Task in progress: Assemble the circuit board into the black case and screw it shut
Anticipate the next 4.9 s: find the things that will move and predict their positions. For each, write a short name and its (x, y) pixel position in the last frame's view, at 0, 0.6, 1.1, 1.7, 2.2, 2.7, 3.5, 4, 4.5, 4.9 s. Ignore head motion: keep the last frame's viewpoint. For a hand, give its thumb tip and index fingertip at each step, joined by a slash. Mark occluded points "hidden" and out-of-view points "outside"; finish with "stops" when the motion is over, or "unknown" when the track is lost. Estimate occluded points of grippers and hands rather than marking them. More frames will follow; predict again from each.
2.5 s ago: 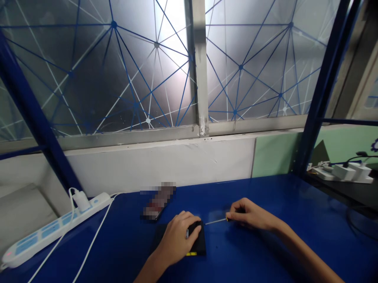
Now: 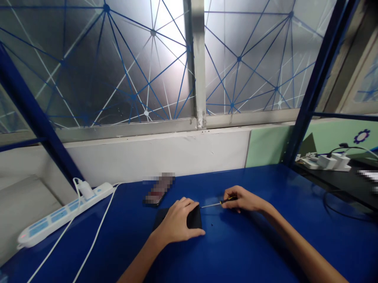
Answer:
screwdriver with black and yellow handle: (220, 203) (220, 204) (220, 204) (219, 205) (220, 204) (229, 200) (229, 211) (227, 210) (227, 208) (224, 210)
left hand: (206, 236)/(201, 206) (206, 235)/(202, 205) (206, 234)/(202, 205) (206, 235)/(202, 205) (206, 231)/(203, 204) (206, 229)/(203, 203) (213, 232)/(214, 226) (209, 221)/(213, 223) (210, 231)/(212, 206) (208, 229)/(208, 207)
right hand: (223, 206)/(228, 206) (223, 208)/(228, 204) (221, 209)/(224, 204) (219, 202)/(228, 212) (218, 200)/(229, 212) (223, 191)/(236, 203) (223, 203)/(237, 211) (221, 201)/(233, 210) (220, 199)/(232, 208) (218, 202)/(231, 210)

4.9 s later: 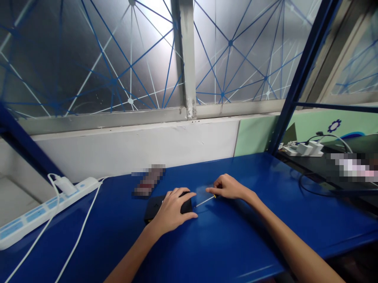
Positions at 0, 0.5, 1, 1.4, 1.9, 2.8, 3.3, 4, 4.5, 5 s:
right hand: (207, 190)/(219, 197) (206, 192)/(219, 199) (217, 208)/(219, 198) (212, 198)/(220, 205) (214, 204)/(220, 204) (215, 206)/(218, 210) (215, 211)/(216, 202) (215, 212)/(215, 201) (210, 202)/(219, 208) (212, 206)/(220, 206)

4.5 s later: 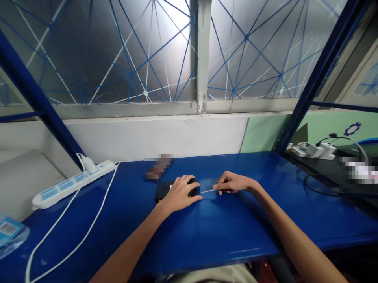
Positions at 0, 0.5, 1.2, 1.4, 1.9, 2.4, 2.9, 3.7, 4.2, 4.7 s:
left hand: (202, 197)/(201, 187) (202, 197)/(201, 186) (201, 196)/(202, 186) (201, 197)/(202, 186) (201, 197)/(201, 186) (201, 197)/(201, 186) (201, 196)/(201, 186) (183, 166)/(187, 172) (177, 164)/(181, 174) (174, 162)/(182, 175)
right hand: (214, 189)/(221, 195) (216, 191)/(223, 193) (216, 193)/(221, 191) (215, 189)/(221, 195) (218, 197)/(220, 188) (215, 186)/(220, 194) (219, 198)/(218, 188) (219, 198)/(218, 188) (216, 189)/(221, 193) (219, 197)/(218, 188)

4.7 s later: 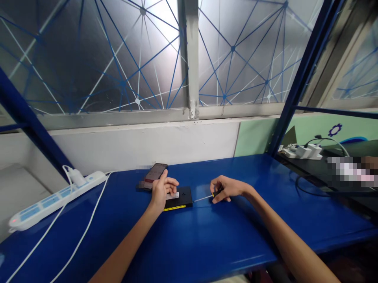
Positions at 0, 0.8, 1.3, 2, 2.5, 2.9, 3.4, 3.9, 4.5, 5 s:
screwdriver with black and yellow handle: (211, 196) (211, 197) (208, 185) (207, 187) stops
left hand: (167, 171)/(176, 185) (169, 173)/(176, 187) (185, 183)/(185, 189) (185, 188)/(189, 189) (187, 189)/(189, 189) (187, 189)/(191, 188) (186, 190)/(193, 189) (175, 176)/(179, 179) (166, 177)/(175, 182) (172, 178)/(180, 185)
right hand: (215, 205)/(214, 196) (210, 195)/(217, 206) (209, 183)/(215, 190) (208, 186)/(212, 193) (208, 186)/(212, 194) (208, 189)/(213, 192) (208, 195)/(213, 190) (208, 190)/(213, 190) (207, 193)/(215, 191) (208, 184)/(212, 190)

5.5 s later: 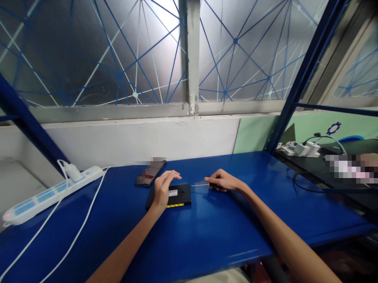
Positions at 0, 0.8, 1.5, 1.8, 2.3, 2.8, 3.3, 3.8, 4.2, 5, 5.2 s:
left hand: (173, 173)/(181, 181) (162, 168)/(182, 179) (173, 166)/(184, 182) (169, 165)/(185, 183) (163, 166)/(181, 183) (187, 179)/(187, 190) (173, 169)/(179, 183) (186, 178)/(185, 189) (182, 174)/(184, 187) (185, 176)/(187, 189) (186, 179)/(187, 185)
right hand: (205, 179)/(213, 189) (207, 190)/(214, 185) (207, 187)/(216, 189) (206, 189)/(216, 190) (206, 183)/(215, 189) (206, 187)/(216, 188) (208, 189)/(215, 187) (206, 181)/(214, 190) (207, 186)/(214, 189) (207, 186)/(213, 188) (205, 179)/(214, 188)

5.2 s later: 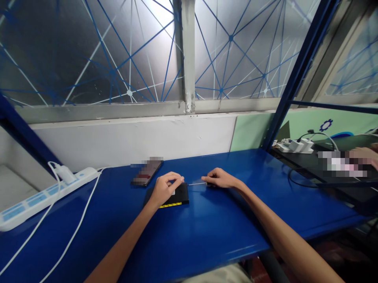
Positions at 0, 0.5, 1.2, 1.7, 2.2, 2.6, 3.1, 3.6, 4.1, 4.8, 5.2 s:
left hand: (184, 179)/(184, 185) (184, 184)/(188, 183) (193, 197)/(192, 183) (194, 204)/(193, 177) (193, 208)/(194, 180) (194, 206)/(194, 179) (194, 208)/(193, 183) (193, 207)/(191, 184) (194, 207)/(191, 185) (194, 206)/(192, 180) (194, 206)/(193, 181)
right hand: (202, 178)/(211, 186) (203, 179)/(212, 186) (203, 180)/(208, 183) (202, 176)/(210, 190) (204, 190)/(212, 186) (204, 182)/(209, 185) (204, 191)/(208, 183) (203, 187)/(212, 186) (203, 190)/(212, 188) (203, 192)/(211, 187) (203, 184)/(209, 187)

